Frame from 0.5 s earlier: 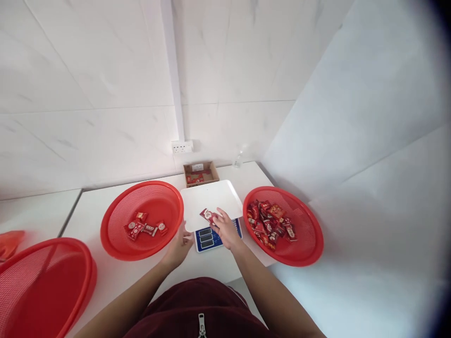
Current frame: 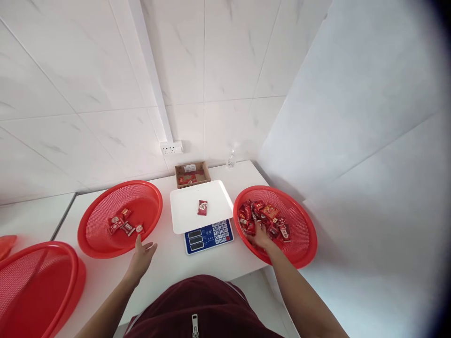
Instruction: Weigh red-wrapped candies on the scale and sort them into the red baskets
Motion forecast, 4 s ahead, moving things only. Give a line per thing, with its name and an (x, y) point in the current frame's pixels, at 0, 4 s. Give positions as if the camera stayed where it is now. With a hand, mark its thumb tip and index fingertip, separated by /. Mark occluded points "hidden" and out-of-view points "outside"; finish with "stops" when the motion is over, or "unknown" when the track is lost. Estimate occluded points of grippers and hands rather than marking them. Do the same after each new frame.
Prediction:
left hand: (155, 242)/(140, 234) (184, 256)/(185, 247)
right hand: (247, 233)/(256, 219) (263, 218)/(269, 210)

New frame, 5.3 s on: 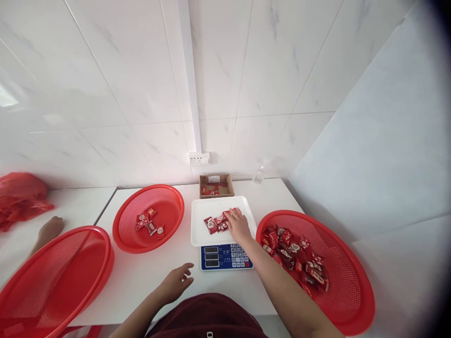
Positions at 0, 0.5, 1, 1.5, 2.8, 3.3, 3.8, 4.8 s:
small red candy: (220, 219) (218, 218) (259, 234) hidden hidden hidden hidden hidden
red packet with black and white print: hidden hidden hidden hidden hidden hidden (265, 257) (199, 267)
left hand: (191, 278)/(194, 266) (190, 280)/(193, 267) (192, 276)/(195, 265) (216, 241)/(212, 226) (194, 262)/(195, 255) (202, 262)/(204, 252) (217, 268)/(219, 258) (203, 256)/(204, 263)
right hand: (230, 221)/(224, 214) (229, 222)/(221, 215) (263, 238)/(258, 228) (281, 270)/(280, 258) (309, 271)/(300, 258) (280, 264)/(278, 249) (264, 258)/(261, 254) (276, 274)/(274, 270)

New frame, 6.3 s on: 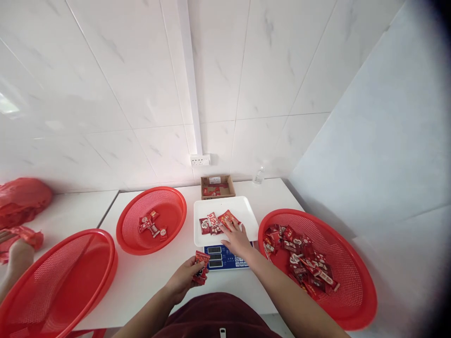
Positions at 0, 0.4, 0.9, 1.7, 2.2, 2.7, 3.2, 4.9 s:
red packet with black and white print: (201, 267) (200, 264) (204, 233) (219, 270) (209, 266) (208, 266) (209, 268) (210, 271)
left hand: (207, 260)/(206, 263) (205, 256)/(204, 260) (210, 221)/(208, 222) (228, 275)/(222, 270) (216, 267)/(213, 266) (215, 268)/(213, 268) (216, 267)/(213, 267) (217, 271)/(214, 271)
right hand: (223, 241)/(219, 226) (220, 242)/(216, 231) (228, 236)/(227, 225) (222, 266)/(229, 279) (280, 257)/(277, 251) (278, 254)/(272, 251) unknown

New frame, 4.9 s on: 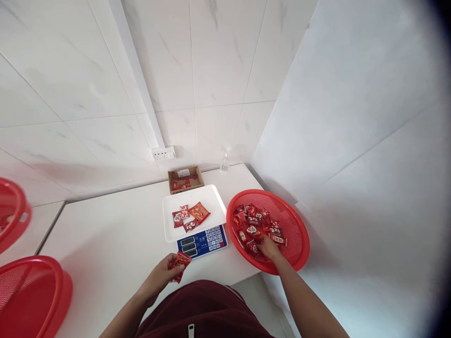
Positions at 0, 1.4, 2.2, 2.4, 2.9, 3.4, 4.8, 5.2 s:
red packet with black and white print: (180, 265) (174, 257) (167, 255) (178, 230) (178, 220) stops
left hand: (187, 263)/(185, 264) (186, 257)/(187, 254) (190, 249)/(190, 251) (183, 250)/(184, 253) (177, 258)/(177, 258) (173, 260)/(173, 258) (193, 234)/(192, 217) (192, 236)/(193, 218)
right hand: (259, 246)/(257, 239) (255, 240)/(252, 242) (193, 243)/(200, 254) (197, 224)/(198, 234) (196, 234)/(189, 222) (200, 230)/(196, 218) (223, 234)/(223, 221) (223, 233)/(223, 221)

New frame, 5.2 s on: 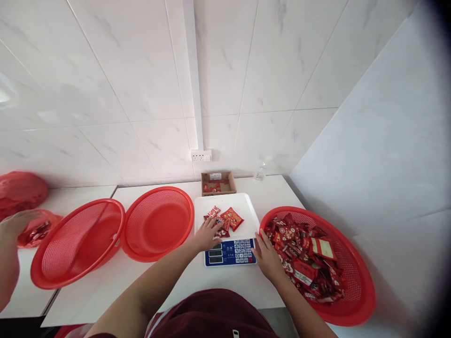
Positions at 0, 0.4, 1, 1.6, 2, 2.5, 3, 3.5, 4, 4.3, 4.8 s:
dark red square candy with white emblem: (207, 219) (207, 219) (207, 219) (208, 223) (207, 221) (195, 218) (183, 216) stops
small dark red candy with white label: (223, 233) (223, 233) (223, 233) (223, 233) (223, 233) (223, 233) (221, 233) (199, 232) (181, 231) stops
red packet with black and white print: (221, 223) (221, 223) (221, 223) (221, 223) (221, 223) (221, 223) (220, 225) (192, 233) (169, 239) stops
red and white patterned candy: (214, 212) (214, 212) (214, 212) (214, 212) (214, 212) (214, 212) (214, 212) (214, 212) (214, 212) (211, 214) (169, 232)
left hand: (221, 242)/(223, 222) (219, 243)/(219, 225) (223, 244)/(225, 224) (210, 230)/(212, 218) (209, 230)/(214, 223) (190, 218)/(195, 212) (222, 239)/(224, 221) (213, 221)/(209, 217) (208, 219)/(210, 209) (208, 221)/(216, 218) (183, 242)/(185, 231)
right hand: (255, 247)/(255, 233) (254, 247)/(254, 233) (255, 247)/(255, 234) (255, 247)/(254, 234) (255, 247)/(254, 234) (255, 247)/(254, 234) (256, 247)/(254, 234) (256, 247)/(254, 235) (255, 247)/(254, 235) (255, 247)/(254, 235) (240, 234)/(240, 222)

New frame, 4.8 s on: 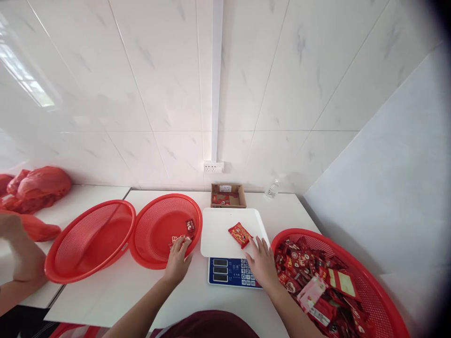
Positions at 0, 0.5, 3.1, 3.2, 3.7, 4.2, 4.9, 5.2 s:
large red-orange snack packet: (240, 235) (227, 245) (179, 230) stops
shiny red candy packet: hidden hidden hidden (370, 295) (276, 307) (245, 303) (249, 265) (240, 240)
long dark red candy: hidden hidden hidden hidden (247, 259) (231, 258) (214, 264) (214, 266)
left hand: (189, 252)/(191, 241) (207, 264)/(209, 258) (201, 256)/(202, 255) (201, 257)/(203, 255) (230, 248)/(237, 249) (236, 261)/(234, 255) (212, 253)/(211, 253) (213, 255)/(212, 257)
right hand: (248, 252)/(249, 238) (234, 256)/(229, 238) unknown

